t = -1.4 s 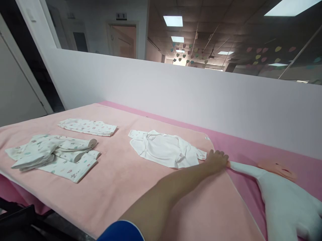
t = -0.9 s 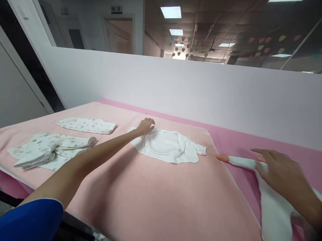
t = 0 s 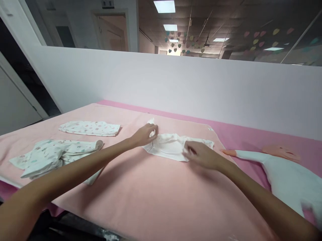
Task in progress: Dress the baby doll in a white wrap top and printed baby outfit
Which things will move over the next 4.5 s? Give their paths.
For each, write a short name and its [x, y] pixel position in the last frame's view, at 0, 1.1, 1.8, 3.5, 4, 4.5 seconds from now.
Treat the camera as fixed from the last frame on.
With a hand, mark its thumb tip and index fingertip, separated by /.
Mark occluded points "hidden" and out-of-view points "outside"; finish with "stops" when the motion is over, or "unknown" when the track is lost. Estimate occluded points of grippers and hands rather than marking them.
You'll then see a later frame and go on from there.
white baby top with pink print: [172, 145] [170, 144] [166, 171] [101, 122] [98, 131] [98, 131]
left hand: [156, 135]/[156, 135] [150, 131]/[156, 135] [143, 151]/[140, 144] [77, 110]/[68, 111] [44, 153]/[29, 154] unknown
right hand: [187, 151]/[191, 153] [186, 139]/[192, 138] [193, 154]/[200, 153] [210, 140]/[214, 138] outside outside

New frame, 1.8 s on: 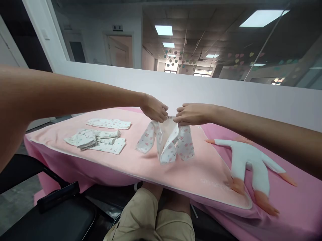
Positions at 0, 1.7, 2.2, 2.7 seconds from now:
white baby top with pink print: [167, 141] [121, 118] [117, 125] [117, 125]
left hand: [157, 124]/[156, 121] [111, 108]/[105, 109] [86, 136]/[75, 136] unknown
right hand: [179, 124]/[182, 124] [190, 123]/[193, 123] [171, 173]/[168, 171] [164, 214]/[159, 211]

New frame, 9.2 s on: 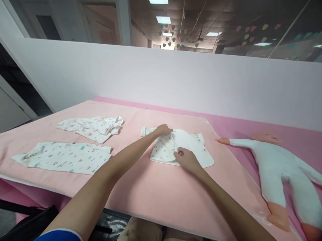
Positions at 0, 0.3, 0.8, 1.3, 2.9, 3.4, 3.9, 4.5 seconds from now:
baby doll with white body: [278, 161] [278, 161] [278, 161] [278, 161] [265, 158] [266, 155] [186, 142] [181, 142]
left hand: [172, 131]/[167, 134] [167, 129]/[164, 132] [151, 127]/[149, 125] [160, 135]/[161, 129] [240, 145]/[238, 143] [228, 138]/[224, 136] [161, 131]/[159, 127] [155, 132]/[150, 127]
right hand: [176, 153]/[181, 157] [165, 146]/[170, 151] [145, 159]/[141, 150] [149, 165]/[144, 153] unknown

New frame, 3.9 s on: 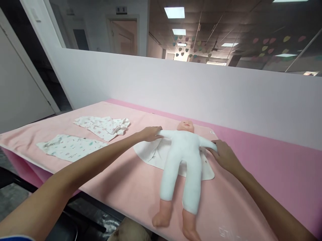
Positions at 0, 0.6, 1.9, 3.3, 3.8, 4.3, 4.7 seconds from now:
white wrap top with green print: [162, 155] [162, 155] hidden [160, 151] [155, 149] [151, 146] [151, 145]
baby doll with white body: [185, 150] [179, 149] [179, 149] [181, 149] [169, 146] stops
left hand: [163, 137]/[162, 132] [157, 137]/[153, 132] unknown
right hand: [206, 145]/[211, 151] [202, 145]/[203, 141] [167, 134]/[171, 135] [194, 148]/[192, 141] [184, 142]/[185, 138] [180, 148]/[180, 142] [188, 145]/[189, 145]

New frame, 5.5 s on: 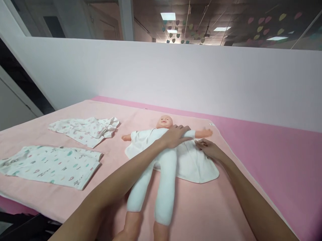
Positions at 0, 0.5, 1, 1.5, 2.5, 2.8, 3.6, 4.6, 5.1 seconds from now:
white wrap top with green print: [169, 157] [184, 163] [183, 157] [184, 159] [183, 156] [183, 154] [193, 151] stops
baby doll with white body: [164, 147] [162, 150] [160, 149] [158, 148] [162, 149] [162, 148] [172, 143] stops
left hand: [193, 138]/[190, 134] [190, 134]/[191, 128] [186, 139]/[185, 134] [186, 144]/[187, 140] [137, 133]/[140, 128] [131, 140]/[135, 133] [141, 135]/[142, 132] [146, 138]/[147, 127] [145, 136]/[147, 127]

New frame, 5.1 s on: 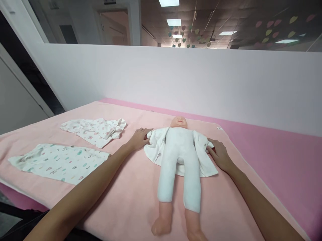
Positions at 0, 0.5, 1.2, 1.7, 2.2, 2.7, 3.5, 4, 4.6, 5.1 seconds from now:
right hand: [206, 145]/[202, 140] [207, 162]/[214, 167] [212, 160]/[220, 165] [215, 151]/[214, 153] [205, 135]/[207, 139] [213, 148]/[219, 157] [221, 158]/[222, 163] [209, 169]/[202, 156] [207, 177]/[197, 165] [207, 177]/[197, 166]

